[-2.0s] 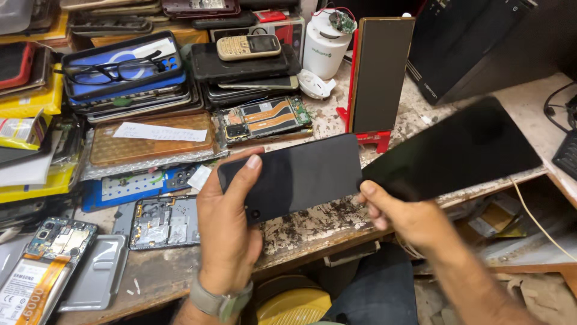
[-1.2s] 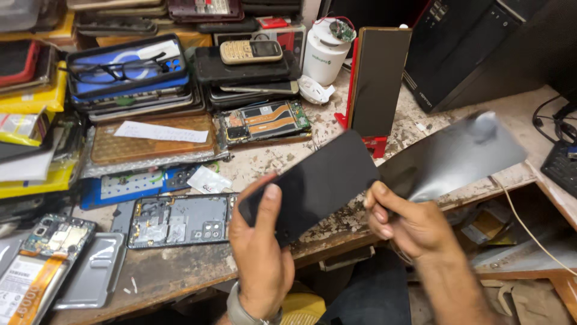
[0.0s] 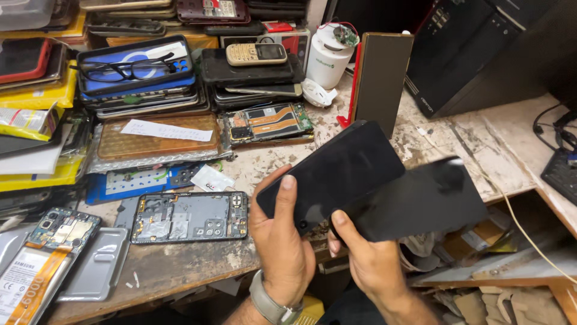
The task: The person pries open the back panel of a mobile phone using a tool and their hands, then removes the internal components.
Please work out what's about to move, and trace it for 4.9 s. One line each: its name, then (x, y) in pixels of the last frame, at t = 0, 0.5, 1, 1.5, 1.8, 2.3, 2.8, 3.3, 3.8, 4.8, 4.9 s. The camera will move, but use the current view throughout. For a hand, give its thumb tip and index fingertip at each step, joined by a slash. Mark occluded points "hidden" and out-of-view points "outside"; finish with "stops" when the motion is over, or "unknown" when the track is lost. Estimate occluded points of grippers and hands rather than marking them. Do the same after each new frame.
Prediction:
black smartphone body: (331, 176) (329, 174) (303, 170) (301, 207) (299, 209) (292, 204) (314, 210) (300, 221) (298, 225) (293, 222) (298, 228)
dark phone back panel: (332, 178) (330, 175) (304, 171) (302, 209) (300, 212) (293, 207) (314, 220) (298, 228) (295, 231) (291, 231) (298, 236)
flexible black plastic pry sheet: (417, 200) (400, 229) (432, 192) (341, 148) (320, 152) (290, 159) stops
left hand: (285, 183)/(284, 171) (283, 183)/(283, 172) (259, 180)/(262, 168) (269, 200)/(269, 188) (268, 202)/(270, 190) (267, 199)/(265, 187) (296, 216)/(291, 193) (201, 222)/(291, 171) (215, 197)/(285, 177) (231, 201)/(292, 181) (236, 207)/(293, 180)
right hand: (339, 213)/(340, 216) (324, 229)/(321, 233) (367, 190)/(359, 193) (342, 206)/(337, 201) (325, 206)/(317, 188) (362, 191)/(358, 166) (330, 227)/(333, 210) (316, 220)/(323, 205) (312, 214)/(315, 205) (308, 219)/(311, 211) (307, 220)/(309, 208)

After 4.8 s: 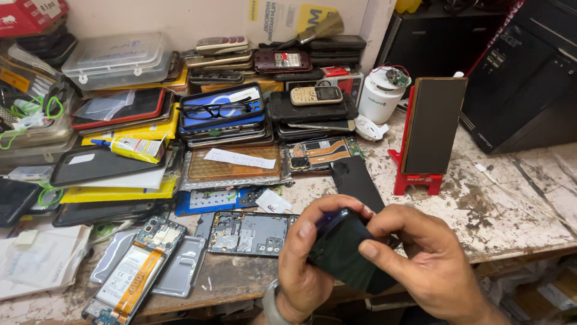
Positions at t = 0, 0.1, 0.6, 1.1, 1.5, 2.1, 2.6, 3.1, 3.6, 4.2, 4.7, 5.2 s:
black smartphone body: (353, 246) (357, 251) (359, 249) (356, 250) (356, 249) (343, 243) (337, 234) (323, 225) (322, 206) (350, 214) (353, 207) (361, 205)
dark phone back panel: (352, 254) (357, 259) (356, 260) (354, 260) (355, 258) (346, 249) (335, 249) (317, 237) (319, 216) (349, 222) (350, 215) (358, 213)
flexible black plastic pry sheet: (358, 187) (358, 187) (358, 187) (358, 187) (358, 187) (358, 187) (358, 187) (358, 187) (388, 180) (503, 159) (494, 182) (480, 184)
left hand: (304, 221)/(354, 208) (308, 226)/(355, 208) (319, 229)/(362, 208) (318, 231)/(363, 211) (317, 228)/(362, 209) (315, 208)/(308, 198) (360, 250)/(299, 186) (342, 232)/(270, 177) (353, 217)/(276, 150) (380, 235)/(309, 154) (378, 227)/(317, 158) (379, 226)/(327, 160)
right hand: (366, 246)/(369, 238) (364, 246)/(367, 235) (369, 240)/(373, 230) (369, 246)/(376, 236) (370, 243)/(375, 236) (369, 235)/(354, 206) (373, 274)/(347, 236) (377, 202)/(390, 172) (383, 203)/(393, 177) (401, 205)/(406, 194) (393, 214)/(394, 212) (397, 214)/(400, 208)

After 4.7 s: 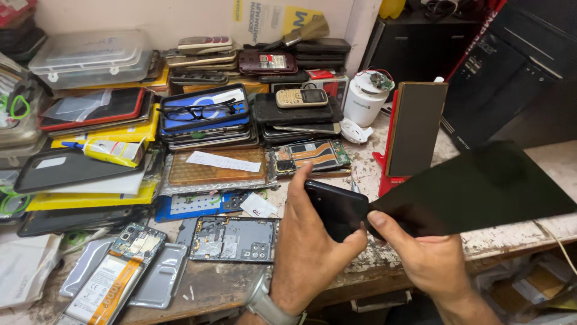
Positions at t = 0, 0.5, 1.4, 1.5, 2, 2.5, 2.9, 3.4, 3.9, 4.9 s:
black smartphone body: (338, 211) (345, 209) (339, 187) (340, 183) (351, 192) (362, 202) (357, 201) (356, 198) (361, 197) hidden
dark phone back panel: (335, 219) (343, 217) hidden hidden hidden (360, 209) (356, 208) (356, 205) (360, 204) hidden
flexible black plastic pry sheet: (473, 190) (463, 192) (376, 217) (361, 228) (387, 207) (515, 173) (479, 211) (409, 176) (411, 219) (347, 217)
left hand: (363, 231)/(302, 163) (363, 230)/(313, 164) (371, 229)/(321, 159) (378, 232)/(325, 160) (388, 235)/(354, 169) (379, 227)/(333, 156) (373, 223)/(326, 155) (374, 223)/(330, 155) (379, 224)/(330, 155) (374, 218)/(345, 167)
right hand: (377, 218)/(378, 215) (381, 218)/(384, 212) (378, 203)/(380, 185) (377, 205)/(379, 187) (383, 187)/(386, 176) (412, 204)/(414, 200) (389, 203)/(394, 197) (386, 189)/(395, 175) (382, 200)/(391, 185) (351, 179)/(363, 170)

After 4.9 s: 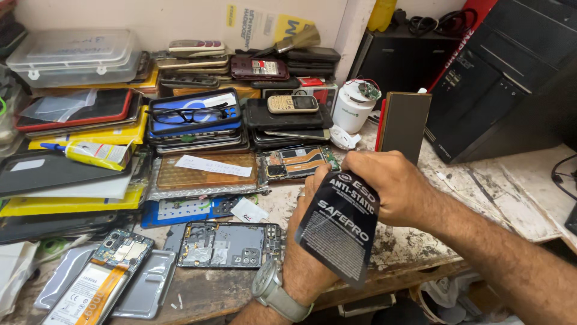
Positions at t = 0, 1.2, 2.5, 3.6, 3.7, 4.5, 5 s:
black smartphone body: hidden (323, 223) (345, 222) (338, 205) (338, 204) (341, 212) (343, 211)
dark phone back panel: hidden (320, 228) (348, 265) (347, 248) (348, 251) (357, 266) (359, 267)
flexible black plastic pry sheet: (341, 224) (328, 193) stops
left hand: (363, 224)/(336, 174) (350, 218)/(287, 163) (312, 241)/(360, 200) (313, 226)/(351, 185) (311, 227)/(349, 184) (314, 238)/(352, 189) (318, 236)/(352, 188)
right hand: (341, 186)/(352, 178) (378, 224)/(388, 206) (369, 247)/(374, 238) (353, 232)/(355, 210) (352, 235)/(347, 215) (349, 241)/(337, 236) (351, 243)/(338, 237)

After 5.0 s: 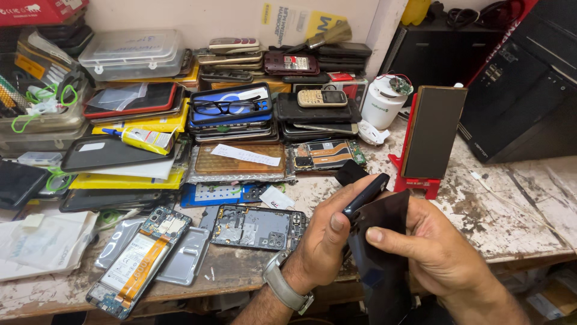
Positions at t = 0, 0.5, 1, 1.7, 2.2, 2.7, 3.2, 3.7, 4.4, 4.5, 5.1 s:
black smartphone body: (366, 197) (366, 198) (367, 198) (369, 203) (373, 209) (373, 209) (374, 212) (371, 212) (365, 208) (366, 207) (361, 196)
dark phone back panel: (381, 255) (383, 259) (383, 260) (384, 265) (390, 267) (391, 268) (393, 269) (391, 269) (390, 264) (391, 264) (387, 258)
left hand: (340, 216)/(377, 178) (341, 218)/(377, 179) (341, 217)/(381, 179) (342, 222)/(383, 183) (346, 229)/(387, 187) (345, 227)/(387, 189) (345, 231)/(390, 191) (341, 229)/(388, 192) (335, 224)/(382, 192) (336, 224)/(382, 191) (331, 212)/(374, 183)
right hand: (374, 232)/(362, 226) (376, 232)/(365, 226) (378, 233)/(366, 225) (376, 238)/(363, 228) (379, 243)/(369, 234) (380, 242)/(368, 231) (386, 246)/(373, 237) (384, 247)/(371, 241) (385, 244)/(369, 236) (386, 244)/(369, 234) (386, 233)/(372, 228)

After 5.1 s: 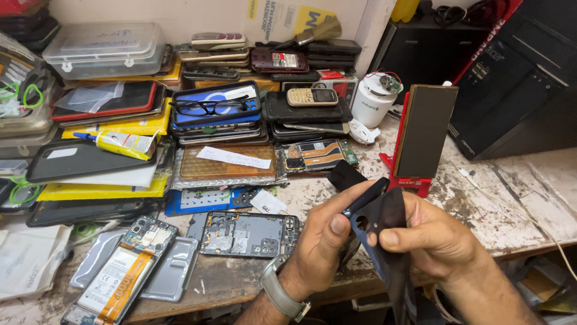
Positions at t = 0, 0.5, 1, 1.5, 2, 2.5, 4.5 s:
black smartphone body: (365, 200) (364, 199) (313, 199) (269, 211) (252, 199) (312, 196) (405, 250)
dark phone back panel: (389, 260) (398, 271) (477, 249) (398, 243) (338, 238) hidden (345, 231)
left hand: (338, 219)/(376, 185) (343, 218)/(375, 180) (254, 167)/(326, 155) (195, 182)/(267, 157) (172, 184)/(248, 146) (248, 163)/(326, 151) (396, 268)/(408, 256)
right hand: (388, 235)/(372, 230) (388, 247)/(377, 232) (469, 205)/(464, 192) (359, 237)/(352, 212) (326, 258)/(331, 221) (362, 231)/(350, 213) (386, 114)/(385, 107)

